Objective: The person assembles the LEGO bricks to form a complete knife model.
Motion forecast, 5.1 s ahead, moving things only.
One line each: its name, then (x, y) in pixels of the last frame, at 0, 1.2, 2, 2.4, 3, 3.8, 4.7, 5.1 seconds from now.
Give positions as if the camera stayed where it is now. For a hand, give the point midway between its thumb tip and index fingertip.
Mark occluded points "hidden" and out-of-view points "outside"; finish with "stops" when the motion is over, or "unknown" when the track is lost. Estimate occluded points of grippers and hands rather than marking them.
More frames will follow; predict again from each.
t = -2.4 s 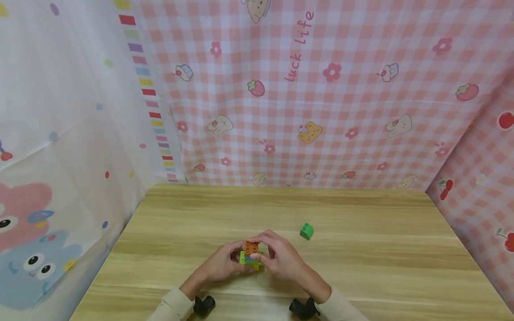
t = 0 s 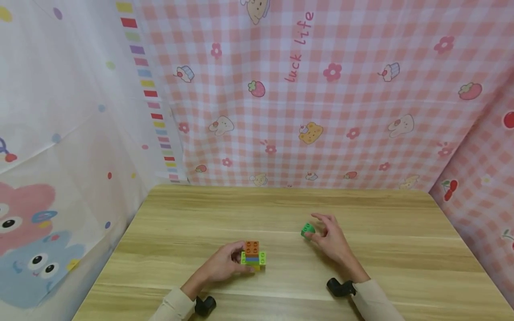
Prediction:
green curved LEGO brick: (308, 230) (308, 230) (289, 224) (276, 228) (254, 240) stops
right hand: (305, 221) (302, 225) (284, 220) (273, 224) (250, 236) (245, 241) stops

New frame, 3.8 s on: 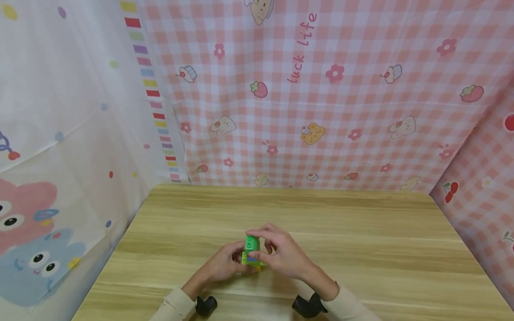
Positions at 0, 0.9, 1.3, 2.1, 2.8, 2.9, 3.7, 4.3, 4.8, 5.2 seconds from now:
multicolored LEGO brick stack: (252, 259) (253, 260) (253, 259) (252, 259) (251, 260) (252, 260) (252, 259) (260, 253) (270, 245) (276, 239)
green curved LEGO brick: (252, 243) (253, 243) (253, 242) (253, 243) (252, 243) (252, 244) (252, 243) (263, 229) (271, 217) (276, 211)
left hand: (255, 257) (255, 257) (255, 257) (256, 257) (256, 256) (257, 256) (256, 256) (257, 244) (266, 235) (272, 230)
right hand: (246, 241) (247, 240) (247, 239) (248, 239) (247, 240) (248, 240) (249, 240) (262, 226) (272, 222) (278, 221)

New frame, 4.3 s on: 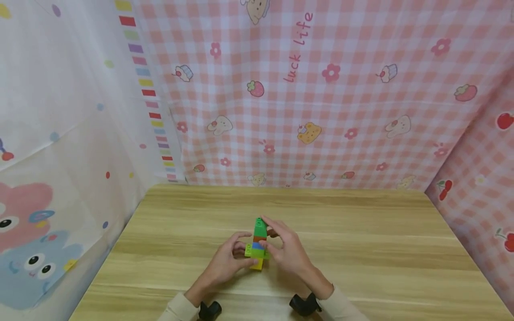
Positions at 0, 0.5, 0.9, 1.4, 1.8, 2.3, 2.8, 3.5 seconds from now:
multicolored LEGO brick stack: (258, 252) (267, 244) (274, 238) (283, 237) (285, 236) stops
green curved LEGO brick: (260, 228) (268, 217) (274, 211) (283, 210) (286, 211) stops
left hand: (255, 243) (263, 234) (270, 230) (280, 229) (283, 229) (285, 228) stops
right hand: (259, 226) (269, 222) (276, 221) (284, 220) stops

